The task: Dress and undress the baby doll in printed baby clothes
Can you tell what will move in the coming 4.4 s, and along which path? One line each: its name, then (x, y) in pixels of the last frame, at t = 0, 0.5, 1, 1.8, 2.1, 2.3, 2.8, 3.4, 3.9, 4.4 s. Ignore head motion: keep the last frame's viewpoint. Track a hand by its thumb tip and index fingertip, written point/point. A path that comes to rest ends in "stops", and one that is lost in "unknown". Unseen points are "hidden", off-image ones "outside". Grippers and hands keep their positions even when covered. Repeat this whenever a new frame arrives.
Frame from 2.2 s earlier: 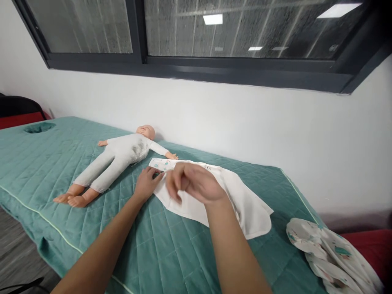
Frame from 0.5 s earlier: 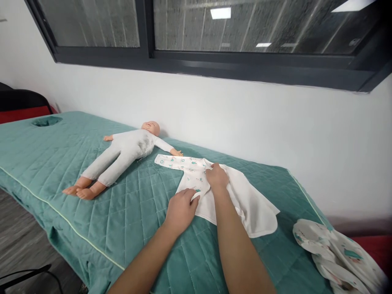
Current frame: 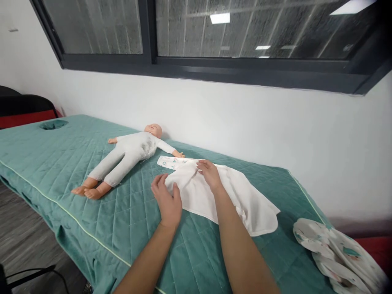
white printed baby shirt: (220, 193) (219, 191) (220, 197) (217, 192) (212, 193) (210, 191) (211, 192) (211, 191) stops
left hand: (173, 183)/(168, 175) (195, 200)/(203, 193) (200, 198)/(200, 201) (208, 189)/(207, 179) (209, 174)/(209, 172) (204, 167)/(204, 165) (204, 168)/(206, 165) (208, 175)/(203, 167) (209, 184)/(206, 175) (208, 193)/(205, 182)
right hand: (200, 163)/(198, 161) (199, 181)/(197, 171) (257, 195)/(262, 199) (213, 191)/(210, 179) (213, 180)/(223, 174) (216, 174)/(226, 169) (222, 173)/(228, 168) (216, 175)/(225, 170) (211, 184)/(219, 176) (210, 193)/(218, 184)

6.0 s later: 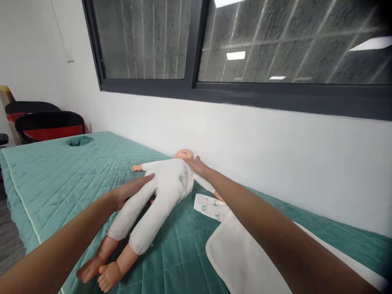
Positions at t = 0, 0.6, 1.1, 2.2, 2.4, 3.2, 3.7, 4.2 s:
baby doll with white cloth body: (167, 180) (304, 248) (342, 287) (339, 291) (341, 292) (344, 293) (323, 279) (313, 269)
white printed baby shirt: (254, 249) (254, 249) (254, 249) (264, 281) (265, 282) (269, 285) (261, 285) (261, 287)
left hand: (156, 174)/(162, 185) (319, 263)/(289, 244) (312, 272)/(295, 263) (233, 217)/(233, 217) (230, 216)/(230, 218) (248, 224)/(247, 226) (246, 224)/(240, 225) (269, 217)/(265, 220)

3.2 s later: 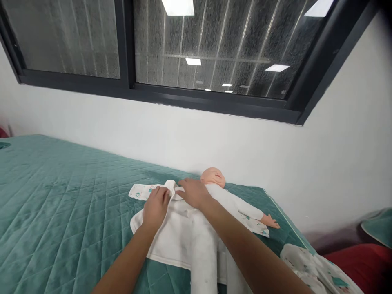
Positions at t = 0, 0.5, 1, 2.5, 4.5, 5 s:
baby doll with white cloth body: (213, 216) (213, 215) (206, 211) (193, 208) (186, 204) (186, 205)
white printed baby shirt: (176, 229) (174, 232) (171, 232) (184, 206) hidden (211, 198)
left hand: (167, 192)/(169, 195) (168, 194)/(166, 196) (181, 184)/(181, 187) (181, 232)/(185, 224) (230, 212)/(229, 211) (226, 212)/(228, 212)
right hand: (178, 190)/(180, 186) (237, 200)/(236, 207) (229, 194)/(227, 198) (211, 200)/(209, 195) unknown

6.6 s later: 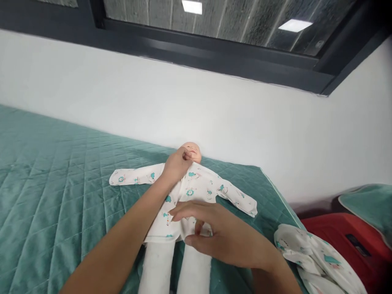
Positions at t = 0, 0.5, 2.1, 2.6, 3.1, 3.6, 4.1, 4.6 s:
white printed baby shirt: (189, 189) (182, 203) (182, 208) (188, 198) (188, 189) (187, 189) (188, 189) (186, 183)
left hand: (189, 160)/(191, 157) (167, 171)/(171, 168) (126, 242)/(131, 241) (169, 169)/(179, 170) (139, 157)/(144, 156) (125, 158)/(128, 158) (115, 160)/(120, 159) unknown
right hand: (194, 234)/(172, 219) (215, 234)/(217, 215) (233, 258)/(238, 234) (223, 185)/(210, 181) (224, 178)/(216, 170) (227, 179)/(218, 170) (244, 183)/(236, 173) (257, 185)/(256, 180)

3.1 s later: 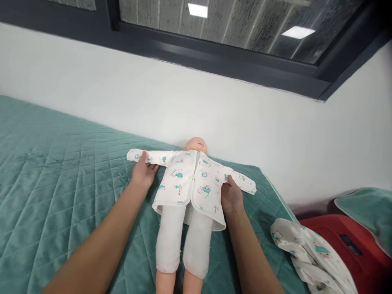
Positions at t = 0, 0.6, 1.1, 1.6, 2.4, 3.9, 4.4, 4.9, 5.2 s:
white printed baby shirt: (192, 184) (191, 184) (192, 184) (191, 182) (208, 253) hidden hidden hidden hidden
white printed baby pants: (312, 256) (312, 256) (312, 256) (312, 256) (312, 256) (312, 256) (301, 250) outside hidden
left hand: (147, 152)/(151, 152) (134, 153)/(136, 153) (124, 154)/(129, 153) unknown
right hand: (226, 175)/(219, 168) (228, 176)/(220, 168) (244, 181)/(237, 172) (257, 183)/(256, 179) (203, 230)/(211, 209) (266, 284)/(264, 273) (321, 274)/(325, 256) unknown

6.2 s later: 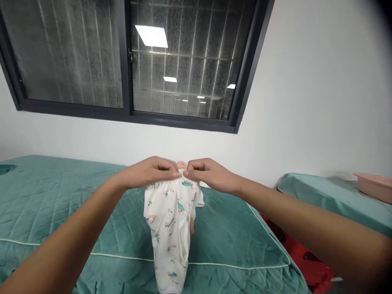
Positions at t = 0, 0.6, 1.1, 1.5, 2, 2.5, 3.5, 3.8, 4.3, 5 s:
white printed baby pants: (172, 220) (176, 209) (179, 215) (170, 211) (176, 208) (177, 214) (184, 215) (182, 219) (181, 215) (184, 239)
left hand: (179, 175)/(169, 181) (185, 179)/(185, 179) (188, 193)/(191, 194) (179, 187)/(180, 184) (176, 182)/(181, 181) (180, 185)/(185, 185) (183, 204)/(185, 201) (183, 193)/(174, 208) (190, 193)/(183, 205) (190, 222)/(190, 221)
right hand: (183, 175)/(195, 182) (183, 162)/(187, 173) (184, 179)/(181, 186) (180, 202)/(173, 199) (186, 192)/(180, 194) (187, 199)/(180, 198) (192, 184)/(186, 185) (192, 194)/(183, 194) (187, 196)/(180, 197) (193, 223)/(190, 220)

